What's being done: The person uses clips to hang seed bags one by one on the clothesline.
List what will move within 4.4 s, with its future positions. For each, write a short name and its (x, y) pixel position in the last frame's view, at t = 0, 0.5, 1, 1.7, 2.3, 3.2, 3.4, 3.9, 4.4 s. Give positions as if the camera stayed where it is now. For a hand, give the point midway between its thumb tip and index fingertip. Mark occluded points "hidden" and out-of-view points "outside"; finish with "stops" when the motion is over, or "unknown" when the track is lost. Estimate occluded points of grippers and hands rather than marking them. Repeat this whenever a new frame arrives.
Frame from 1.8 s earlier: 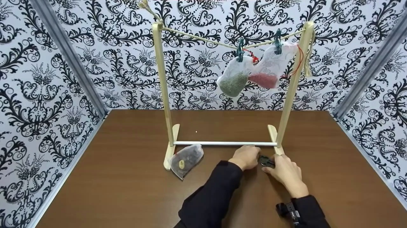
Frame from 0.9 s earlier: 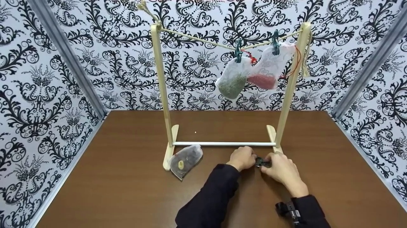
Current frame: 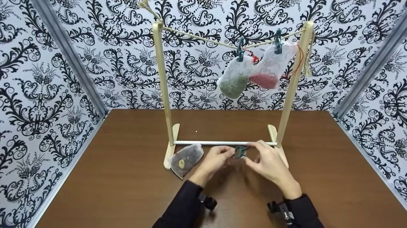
dark green plastic clip: (240, 151) (227, 151) (224, 153) (224, 154) (224, 155) (224, 155) stops
mesh bag of dark brown seeds: (186, 160) (186, 160) (186, 160) (186, 160) (186, 160) (190, 158) (190, 158) (191, 164) (193, 166)
left hand: (237, 154) (223, 154) (220, 155) (221, 156) (220, 155) (191, 149) (185, 151) (186, 157) (188, 163)
right hand: (248, 154) (233, 154) (230, 155) (230, 154) (230, 158) stops

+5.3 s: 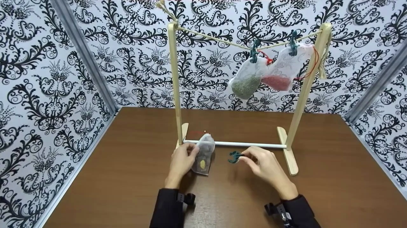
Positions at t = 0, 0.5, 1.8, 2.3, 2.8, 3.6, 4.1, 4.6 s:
dark green plastic clip: (235, 156) (235, 156) (233, 153) (234, 128) (232, 94) (226, 41) (224, 32) (219, 35)
mesh bag of dark brown seeds: (203, 155) (203, 146) (203, 139) (204, 122) (211, 94) (208, 67) stops
left hand: (199, 150) (198, 144) (198, 137) (201, 120) (206, 92) (202, 66) (202, 61) (202, 60)
right hand: (242, 160) (243, 159) (241, 156) (242, 131) (241, 96) (236, 41) (234, 28) (229, 30)

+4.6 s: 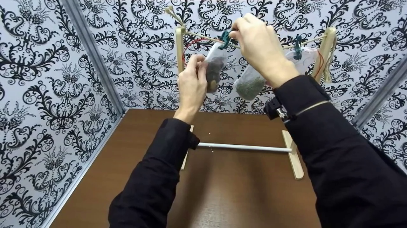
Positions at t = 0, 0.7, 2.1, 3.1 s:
dark green plastic clip: (225, 39) (218, 45) (215, 51) (215, 51)
mesh bag of dark brown seeds: (214, 67) (211, 67) (214, 75) (215, 78)
left hand: (208, 63) (204, 62) (211, 74) (208, 93)
right hand: (235, 34) (225, 40) (217, 75) (214, 102)

